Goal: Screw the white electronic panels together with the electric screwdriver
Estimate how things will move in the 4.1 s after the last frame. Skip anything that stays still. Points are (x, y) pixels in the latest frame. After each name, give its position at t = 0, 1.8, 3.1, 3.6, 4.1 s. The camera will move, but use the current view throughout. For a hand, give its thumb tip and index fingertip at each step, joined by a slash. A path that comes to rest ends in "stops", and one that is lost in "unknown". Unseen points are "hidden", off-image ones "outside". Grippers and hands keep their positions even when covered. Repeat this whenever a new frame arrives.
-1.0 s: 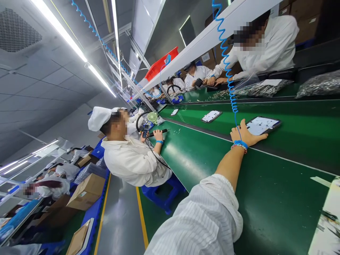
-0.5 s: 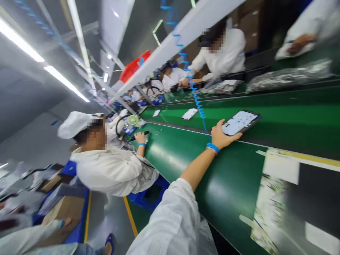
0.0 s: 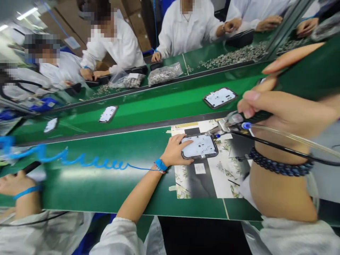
white electronic panel with black frame: (199, 147) (197, 141) (198, 141) (196, 140) (195, 135)
green electric screwdriver: (303, 76) (282, 71) (245, 74) (248, 74) (254, 78)
left hand: (192, 161)/(192, 140) (192, 155)/(191, 139) (192, 155)/(192, 139) (191, 154)/(191, 138) (190, 149)/(189, 137)
right hand: (240, 88)/(268, 84) (224, 92)/(240, 86) (202, 102)/(216, 99) (199, 103)/(217, 98) (214, 102)/(227, 93)

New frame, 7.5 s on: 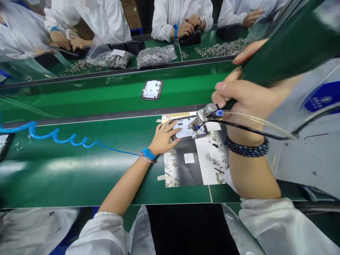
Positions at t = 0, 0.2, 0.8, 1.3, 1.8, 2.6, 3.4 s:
green electric screwdriver: (282, 51) (260, 51) (256, 56) (278, 53) (255, 56) (243, 79) (236, 83)
left hand: (180, 140)/(182, 130) (180, 140)/(182, 130) (180, 139)/(181, 130) (180, 142)/(183, 132) (181, 141)/(183, 131) (182, 141)/(182, 134) (179, 137)/(181, 138)
right hand: (208, 76)/(232, 76) (198, 88)/(216, 81) (197, 89)/(216, 86) (218, 80)/(241, 69) (201, 88)/(215, 80) (196, 97)/(217, 87) (193, 99)/(214, 94)

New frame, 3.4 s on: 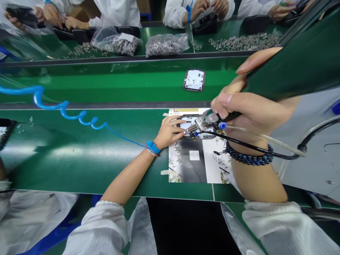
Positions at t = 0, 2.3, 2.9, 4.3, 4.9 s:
white electronic panel with black frame: (195, 127) (200, 132) stops
green electric screwdriver: (290, 69) (314, 53) (291, 52) (288, 51) (287, 51)
left hand: (185, 133)/(186, 134) (188, 141)/(190, 128) (188, 141)/(190, 130) (187, 140)/(194, 131) (187, 140)/(192, 133)
right hand: (227, 87)/(248, 84) (244, 72)/(271, 69) (215, 79)/(232, 81) (210, 81)/(233, 80) (211, 87)/(232, 81)

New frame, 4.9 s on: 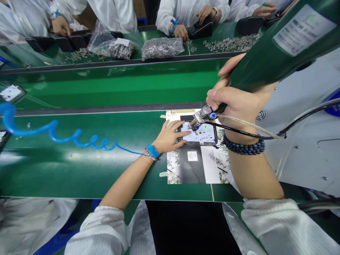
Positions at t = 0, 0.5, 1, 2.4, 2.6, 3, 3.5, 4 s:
green electric screwdriver: (274, 53) (272, 51) (286, 60) hidden (274, 77) (248, 77) (244, 80) (244, 78)
left hand: (185, 141)/(190, 133) (186, 141)/(184, 119) (185, 137)/(184, 125) (184, 138)/(184, 116) (185, 138)/(186, 123) (185, 138)/(186, 126) stops
right hand: (204, 88)/(224, 82) (204, 84)/(224, 86) (227, 82)/(251, 83) unknown

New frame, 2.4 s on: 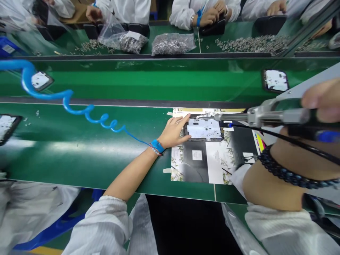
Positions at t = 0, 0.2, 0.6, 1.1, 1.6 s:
green electric screwdriver: hidden (306, 75) (274, 73) (269, 77) (269, 75)
left hand: (189, 137)/(191, 114) (190, 136)/(192, 121) (190, 137)/(192, 125) stops

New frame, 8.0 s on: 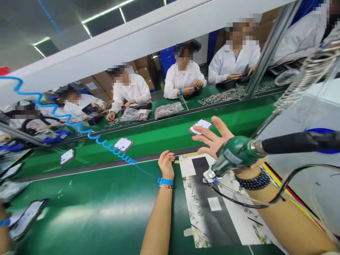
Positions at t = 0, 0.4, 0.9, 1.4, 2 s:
left hand: (169, 155)/(169, 152) (169, 155)/(168, 152) (169, 155)/(169, 153) (171, 155)/(171, 151) (181, 154)/(181, 149)
right hand: (232, 144)/(209, 119) (247, 135)/(212, 114) (245, 135)/(214, 115) (238, 141)/(209, 122) (222, 146)/(201, 128)

